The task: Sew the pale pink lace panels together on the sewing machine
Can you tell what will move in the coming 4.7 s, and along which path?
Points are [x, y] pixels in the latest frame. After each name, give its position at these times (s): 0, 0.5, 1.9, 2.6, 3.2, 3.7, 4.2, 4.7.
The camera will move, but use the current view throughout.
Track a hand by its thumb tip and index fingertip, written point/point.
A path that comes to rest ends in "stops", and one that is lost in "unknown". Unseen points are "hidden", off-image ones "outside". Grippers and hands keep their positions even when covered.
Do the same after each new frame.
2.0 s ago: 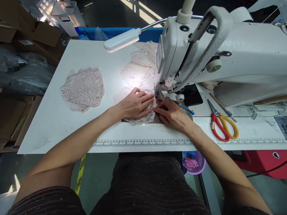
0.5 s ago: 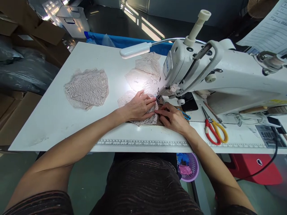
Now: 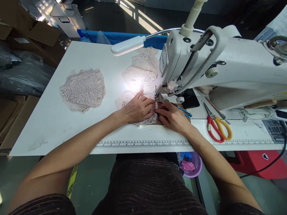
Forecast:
pale pink lace panel: [137, 109] [136, 107] [136, 103] [134, 104] [135, 103] [136, 102] stops
left hand: [154, 113]/[154, 107] [153, 111]/[155, 106] [156, 110]/[156, 110] [155, 115]/[153, 116] [152, 117]/[155, 116] [152, 119]/[153, 119] [151, 120]/[152, 120] [151, 120]/[154, 117]
right hand: [159, 116]/[154, 112] [161, 113]/[155, 110] [167, 106]/[162, 106] [161, 111]/[154, 104] [164, 111]/[155, 107] [162, 112]/[154, 108] [162, 112]/[154, 109] [161, 111]/[155, 106]

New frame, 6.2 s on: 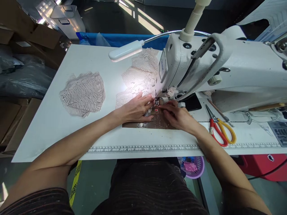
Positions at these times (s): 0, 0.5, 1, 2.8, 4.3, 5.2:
pale pink lace panel: [135, 103] [133, 102] [134, 102] [135, 108] [134, 107] [135, 110]
blue thread snips: [189, 118] [189, 118] [189, 118] [189, 118] [178, 109] [171, 108]
left hand: [153, 117]/[155, 106] [153, 117]/[155, 105] [153, 113]/[155, 102] [139, 96]/[139, 97] [142, 97]/[143, 89] [153, 107]/[153, 99]
right hand: [165, 112]/[158, 108] [169, 103]/[166, 105] [172, 110]/[173, 101] [181, 92]/[174, 94] [180, 110]/[177, 110] [169, 111]/[167, 108]

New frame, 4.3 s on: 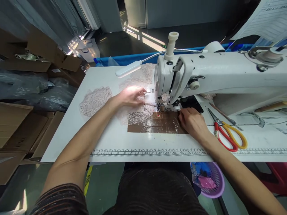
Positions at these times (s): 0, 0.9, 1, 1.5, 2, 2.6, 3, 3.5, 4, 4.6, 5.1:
pale pink lace panel: [138, 113] [139, 115] [139, 116] [139, 114] [139, 115] [141, 110] [145, 98] [138, 94] stops
pale pink lace panel: [95, 102] [95, 102] [95, 102] [95, 102] [95, 102] [95, 102] [95, 102] [95, 102] [96, 106] [136, 132] [138, 133]
blue thread snips: [179, 113] [171, 113] [170, 113] [162, 108] [158, 107] [169, 111] [177, 115] [180, 114] [179, 120] [177, 117] [177, 118]
left hand: [145, 103]/[145, 96] [155, 112]/[155, 105] [155, 112]/[156, 105] [155, 111]/[156, 104] [155, 112]/[156, 105] [139, 105]/[137, 99] [141, 95]/[141, 93] [110, 97]/[111, 89] [102, 108]/[100, 110] [146, 133]/[147, 131] [142, 115]/[140, 116]
right hand: [181, 114]/[178, 114] [170, 115]/[169, 113] [167, 114]/[167, 114] [160, 108]/[162, 114] [158, 109]/[161, 115] [177, 114]/[177, 117] [178, 117]/[177, 111] [182, 118]/[181, 112] [177, 120]/[176, 114] [174, 122]/[172, 117] [175, 122]/[171, 119]

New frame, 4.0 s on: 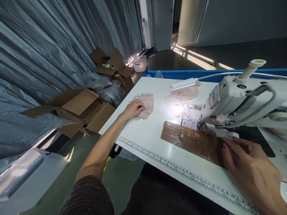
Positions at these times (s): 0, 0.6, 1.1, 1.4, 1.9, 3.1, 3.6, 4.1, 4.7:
pale pink lace panel: [143, 106] [174, 140] [172, 142] [182, 147] [184, 159] [177, 142] [175, 140] [181, 138] [181, 133]
blue thread snips: [230, 149] [227, 143] [226, 144] [250, 155] stops
left hand: [145, 108]/[143, 109] [184, 145]/[184, 144] [180, 126]/[177, 127] [198, 145]/[195, 145] [187, 136]/[182, 139] [188, 134]/[187, 133] [192, 130]/[189, 132] [191, 123]/[187, 125] [185, 154]/[183, 149]
right hand: [226, 147]/[223, 140] [220, 149]/[217, 142] [221, 149]/[216, 144] [214, 149]/[206, 141] [202, 169]/[194, 164] [204, 140]/[202, 142] [188, 140]/[188, 141] [186, 136]/[186, 138] [206, 140]/[196, 133]

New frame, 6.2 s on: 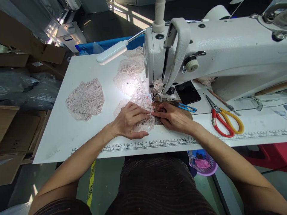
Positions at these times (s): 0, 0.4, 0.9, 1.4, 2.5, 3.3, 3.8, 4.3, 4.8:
pale pink lace panel: [136, 115] [135, 118] [136, 118] [137, 114] [136, 113] [136, 113] [135, 110] [135, 108] [133, 105]
left hand: [149, 130]/[150, 117] [151, 123]/[149, 108] [150, 121]/[150, 105] [149, 115]/[152, 104] [151, 114]/[152, 104] [151, 113]/[151, 109] [150, 112]/[153, 104] [152, 108]/[152, 99] [148, 112]/[151, 111]
right hand: [160, 117]/[150, 116] [160, 117]/[151, 116] [159, 117]/[151, 116] [159, 117]/[151, 113] [159, 116]/[152, 113] [158, 116]/[151, 112] [159, 113]/[153, 109] [161, 109]/[155, 101] [165, 109]/[158, 107]

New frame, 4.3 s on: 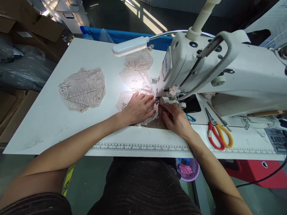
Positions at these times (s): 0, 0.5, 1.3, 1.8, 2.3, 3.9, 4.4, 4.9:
pale pink lace panel: [137, 108] [137, 105] [138, 104] [139, 104] [138, 103] [135, 101] [135, 99] [136, 98]
left hand: [155, 111]/[155, 102] [152, 114]/[154, 114] [153, 115]/[154, 115] [153, 117]/[154, 116] [153, 118]/[154, 117] [153, 120]/[153, 112] [152, 118]/[154, 109] [152, 118]/[156, 105]
right hand: [164, 113]/[159, 105] [168, 114]/[161, 111] [163, 122]/[153, 119] [166, 120]/[157, 117] [163, 117]/[155, 111] [161, 114]/[155, 107] [161, 113]/[156, 108] [170, 107]/[166, 111]

